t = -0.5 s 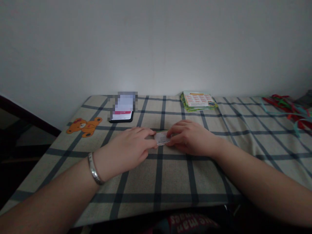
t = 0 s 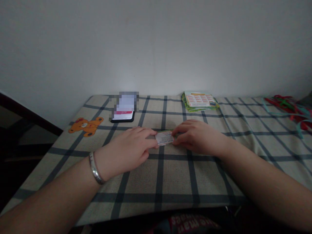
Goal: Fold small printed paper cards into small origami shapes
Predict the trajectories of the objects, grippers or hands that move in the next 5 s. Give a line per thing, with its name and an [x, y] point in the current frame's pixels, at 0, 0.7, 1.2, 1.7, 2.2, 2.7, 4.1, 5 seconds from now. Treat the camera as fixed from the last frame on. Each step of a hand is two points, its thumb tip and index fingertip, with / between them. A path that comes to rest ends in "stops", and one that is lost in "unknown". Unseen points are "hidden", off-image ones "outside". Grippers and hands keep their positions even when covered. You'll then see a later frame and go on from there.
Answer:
small folded green and white printed paper card: [165, 138] [164, 137] [165, 137] [165, 137] [165, 138] [165, 137] [166, 126] [164, 129]
left hand: [146, 148]/[155, 149] [155, 149]/[162, 146] [153, 148]/[164, 146] [150, 148]/[157, 149] [149, 145]/[155, 150] [155, 140]/[156, 138] [159, 135]/[160, 126] [155, 132]/[159, 124]
right hand: [179, 145]/[173, 147] [175, 147]/[169, 145] [173, 146]/[166, 147] [180, 143]/[175, 147] [186, 140]/[178, 147] [175, 139]/[169, 131] [176, 128]/[175, 129] [174, 141]/[169, 137]

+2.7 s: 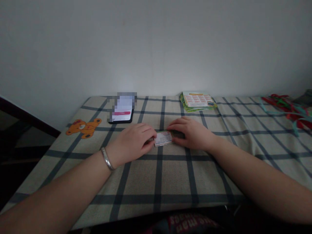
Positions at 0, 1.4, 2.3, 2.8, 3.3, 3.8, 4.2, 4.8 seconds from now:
small folded green and white printed paper card: [163, 138] [164, 127] [162, 130] stops
left hand: [154, 141]/[155, 139] [157, 136]/[158, 127] [153, 133]/[157, 125] [154, 132]/[152, 129] [155, 137]/[160, 135] [157, 144]/[162, 144] [157, 145]/[165, 145] [157, 144]/[162, 143]
right hand: [173, 140]/[167, 131] [174, 129]/[173, 130] [172, 142]/[167, 138] [174, 143]/[169, 143] [177, 143]/[172, 144] [176, 141]/[173, 142] [174, 137]/[173, 138] [173, 133]/[177, 136]

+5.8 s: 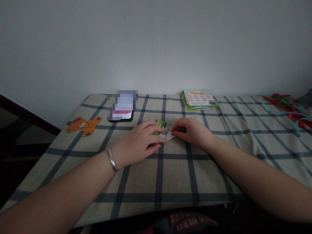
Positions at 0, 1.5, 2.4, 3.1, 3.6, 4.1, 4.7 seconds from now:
left hand: [158, 144]/[166, 142] [161, 149]/[168, 137] [162, 151]/[169, 138] [163, 150]/[167, 140] stops
right hand: [174, 133]/[174, 133] [174, 134]/[170, 134] [174, 134]/[170, 133] [172, 139]/[167, 137] [174, 138]/[170, 137] [179, 135]/[177, 136] [183, 133]/[182, 134]

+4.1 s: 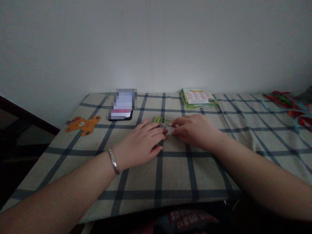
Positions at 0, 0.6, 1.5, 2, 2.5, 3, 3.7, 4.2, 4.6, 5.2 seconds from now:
left hand: [161, 147]/[166, 138] [160, 147]/[165, 140] [160, 147]/[165, 139] [160, 146]/[165, 139] [162, 141]/[165, 134] [162, 137]/[160, 137] [157, 132]/[163, 122] [157, 130]/[157, 127] [155, 127]/[153, 119] [154, 129]/[155, 112]
right hand: [178, 133]/[176, 134] [182, 131]/[181, 132] [179, 132]/[182, 128] [178, 127]/[173, 124] [174, 129]/[173, 129] [168, 136]/[172, 133] [171, 129]/[171, 127] [170, 130]/[169, 127] [173, 123]/[174, 122] [173, 125]/[172, 121]

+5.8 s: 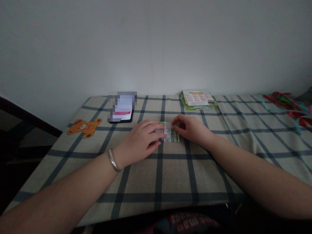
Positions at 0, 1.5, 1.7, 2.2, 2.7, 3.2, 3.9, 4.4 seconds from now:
left hand: [159, 141]/[166, 138] [159, 146]/[168, 141] [159, 147]/[167, 143] [158, 146]/[166, 143] [158, 145]/[165, 144] [160, 145]/[167, 140] stops
right hand: [173, 128]/[174, 127] [177, 139]/[174, 140] [176, 138]/[174, 139] [174, 132]/[173, 133] [172, 130]/[173, 132] [172, 127]/[173, 129] [171, 127]/[172, 128] [174, 133]/[171, 132]

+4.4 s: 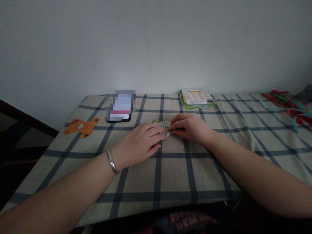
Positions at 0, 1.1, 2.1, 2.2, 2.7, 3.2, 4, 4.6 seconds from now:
left hand: [160, 145]/[167, 138] [160, 145]/[167, 136] [161, 147]/[166, 138] [161, 146]/[166, 138] [161, 145]/[167, 138] [161, 144]/[167, 138] [160, 145]/[167, 138] [156, 140]/[157, 129]
right hand: [173, 132]/[169, 131] [172, 131]/[168, 130] [172, 136]/[172, 137] [172, 136]/[171, 136] [175, 133]/[173, 134] [181, 128]/[179, 129] stops

